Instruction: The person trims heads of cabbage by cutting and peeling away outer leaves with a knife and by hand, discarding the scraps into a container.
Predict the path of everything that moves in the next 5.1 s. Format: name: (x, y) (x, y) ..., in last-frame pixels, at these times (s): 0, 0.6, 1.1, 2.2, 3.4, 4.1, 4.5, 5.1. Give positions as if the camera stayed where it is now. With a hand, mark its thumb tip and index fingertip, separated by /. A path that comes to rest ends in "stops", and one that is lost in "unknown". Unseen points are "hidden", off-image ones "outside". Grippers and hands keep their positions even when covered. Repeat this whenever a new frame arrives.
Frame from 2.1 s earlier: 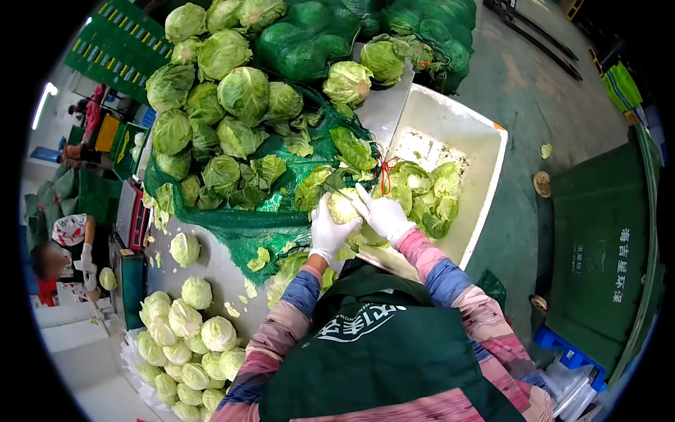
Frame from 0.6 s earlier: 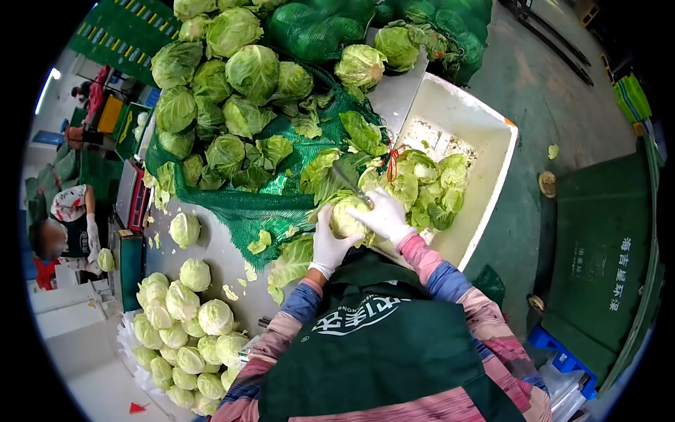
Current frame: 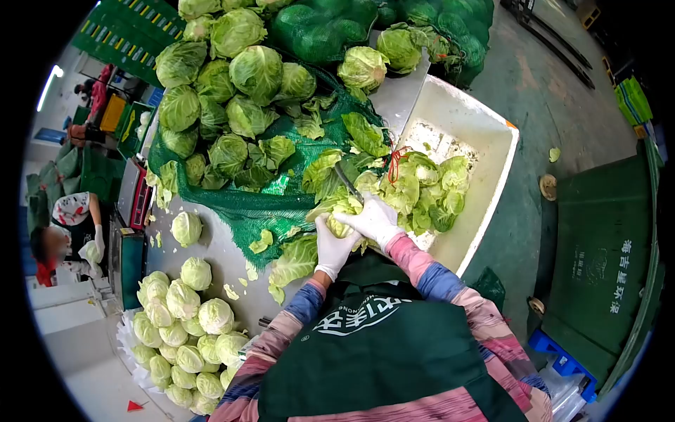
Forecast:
trimming knife: (349, 184) (347, 171) (346, 157) (389, 152) (383, 206) (368, 198) (356, 149) (414, 176)
pale green cabbage: (344, 216) (309, 207) (345, 200) (331, 207) (167, 263) (158, 224) stops
small green cabbage: (229, 154) (229, 154) (229, 154) (229, 154) (229, 154) (241, 158) (347, 189) (341, 212)
left hand: (361, 233)/(331, 214) (277, 212)/(310, 194) (362, 221)/(335, 179) (296, 205)/(333, 193) (163, 254)/(151, 264) (237, 148)/(226, 144) (338, 179)/(333, 166) (348, 236)/(320, 191)
right hand: (341, 213)/(368, 197) (420, 204)/(437, 188) (343, 204)/(361, 169) (370, 172)/(375, 167) (372, 210)/(378, 214) (367, 217)/(376, 206) (356, 183)/(359, 170) (413, 203)/(421, 190)

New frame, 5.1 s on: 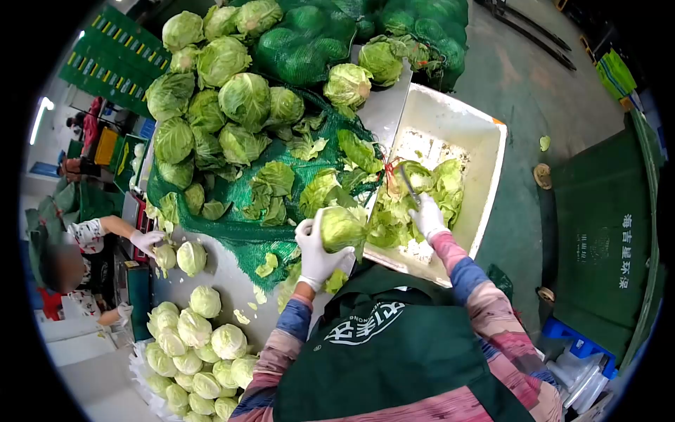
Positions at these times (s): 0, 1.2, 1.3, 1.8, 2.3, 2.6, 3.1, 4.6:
trimming knife: (408, 186) (364, 219) (369, 214) (396, 192) (360, 203) (351, 212) (398, 181) hidden
small green cabbage: (342, 229) (346, 238) (347, 233) (346, 230) (353, 219) (352, 218) (337, 229) (345, 216)
left hand: (351, 252)/(319, 211) (358, 260)/(321, 229) (358, 254)/(324, 223) (349, 248)/(321, 227) (370, 237)/(334, 207) (369, 235)/(332, 207) (345, 237)/(324, 223) (350, 220)/(320, 202)
right hand: (411, 212)/(417, 198) (368, 236)/(366, 223) (369, 231)/(366, 206) (393, 209)/(399, 194) (374, 224)/(375, 204) (364, 227)/(369, 200) (400, 197)/(408, 177) (368, 220)/(370, 217)

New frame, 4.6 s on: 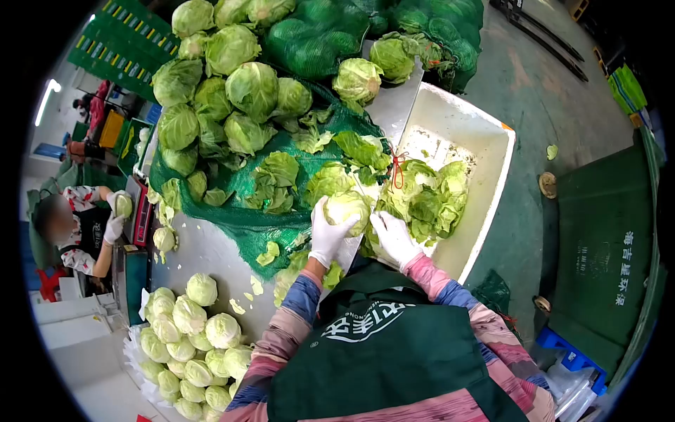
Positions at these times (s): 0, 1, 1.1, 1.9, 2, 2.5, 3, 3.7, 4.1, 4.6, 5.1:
trimming knife: hidden (401, 177) (395, 179) (360, 195) (356, 197) (331, 209) hidden hidden (360, 191) (328, 215) (359, 189)
small green cabbage: (347, 212) (354, 223) (332, 216) (338, 217) (338, 225) (331, 217) (340, 221) (327, 228) (332, 223) (333, 221) (332, 238)
left hand: (352, 216)/(322, 197) (364, 243)/(325, 207) (348, 231)/(298, 202) (351, 232)/(317, 206) (348, 245)/(319, 215) (344, 228)/(311, 206) (350, 239)/(318, 208) (331, 231)/(310, 213) (340, 232)/(312, 211) (352, 232)/(315, 208) (338, 258)/(309, 227)
right hand: (369, 218)/(372, 214) (406, 187)/(408, 175) (394, 193)/(405, 174) (359, 204)/(359, 189) (376, 199)/(376, 189) (348, 225)/(348, 196) (360, 195)/(358, 187) (338, 217)/(350, 214) (356, 214)/(361, 200) (346, 228)/(345, 202) (365, 204)/(373, 196)

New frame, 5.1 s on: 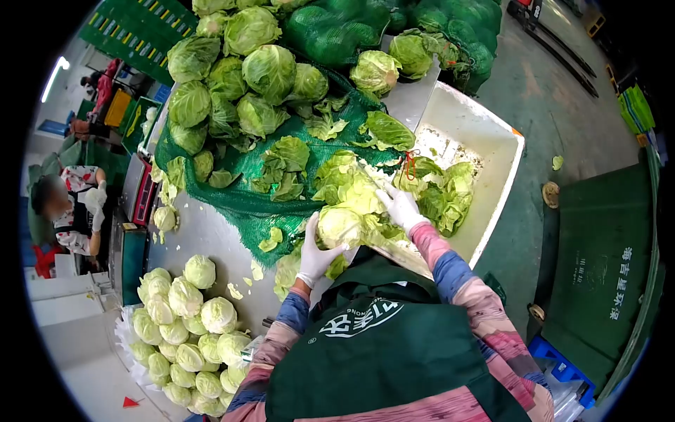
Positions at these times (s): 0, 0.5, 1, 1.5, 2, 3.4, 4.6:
trimming knife: (370, 179) (358, 187) (358, 153) (361, 158) (376, 162) (375, 163) (396, 204)
small green cabbage: (340, 226) (338, 228) (339, 204) (324, 196) (329, 207) (318, 216) (198, 239)
left hand: (345, 247)/(317, 214) (343, 236)/(319, 214) (357, 228)/(318, 182) (313, 209)/(316, 180) (287, 208)/(323, 189) (286, 215)/(321, 195) (182, 252)/(197, 235)
right hand: (376, 195)/(383, 187) (358, 209)/(373, 182) (351, 195)/(367, 160) (356, 199)/(364, 169) (372, 203)/(371, 187) (377, 198)/(382, 187) (392, 214)/(393, 203)

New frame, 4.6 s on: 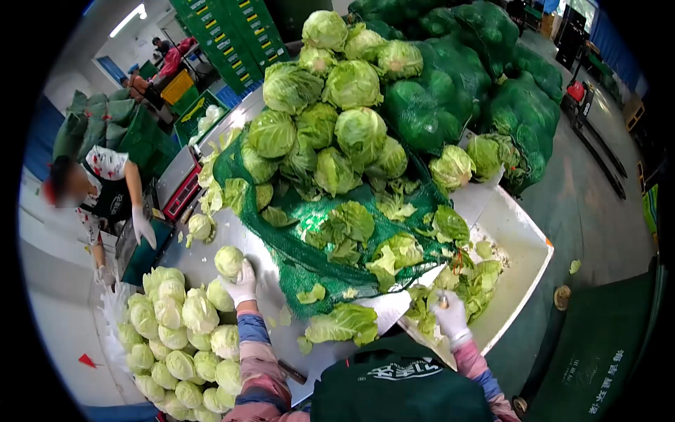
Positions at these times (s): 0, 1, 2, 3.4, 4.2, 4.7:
trimming knife: (440, 296) (456, 292) hidden hidden (404, 285) hidden
small green cabbage: (229, 261) (216, 205) stops
large green cabbage: (361, 134) (384, 180) (395, 292) (389, 308) (385, 312) (375, 305)
left hand: (215, 273)/(234, 261) (400, 192)/(359, 161) (411, 292)/(390, 260) (390, 315)/(369, 292) (374, 326)/(363, 295) (376, 314)/(356, 296)
right hand: (434, 305)/(437, 294) (446, 295)/(454, 290) (425, 297)/(430, 292) (428, 302)/(436, 283) (411, 298)/(416, 295) (455, 298)/(455, 300)

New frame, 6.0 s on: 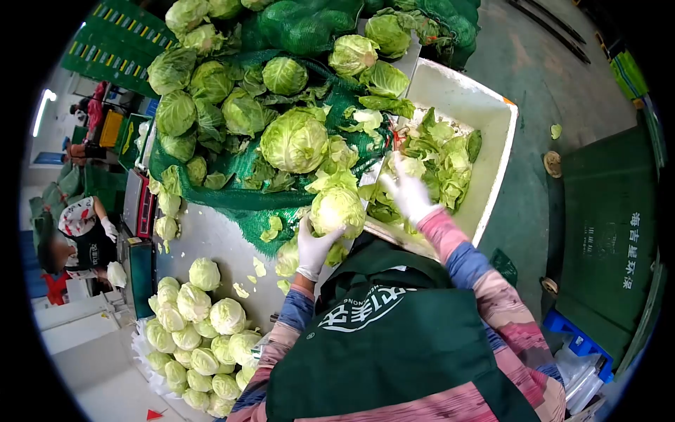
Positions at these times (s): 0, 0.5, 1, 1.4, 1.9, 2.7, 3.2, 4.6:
trimming knife: hidden hidden (340, 180) (369, 172) (380, 164) (356, 173) (338, 180) hidden
large green cabbage: (337, 212) (337, 207) (330, 208) (332, 210) (336, 210) (351, 198) (340, 202) (349, 198)
left hand: (343, 229)/(318, 211) (345, 220)/(318, 210) (334, 223)/(316, 216) (323, 228)/(315, 219) (331, 227)/(316, 212) (357, 211)/(328, 180) (338, 218)/(312, 182) (358, 224)/(323, 188)
right hand: (381, 180)/(396, 162) (346, 210)/(363, 186) (337, 202)/(356, 194) (367, 188)/(377, 184) (377, 179)/(387, 171) (374, 173)/(376, 167) (353, 194)/(349, 169) (368, 167)/(365, 162)

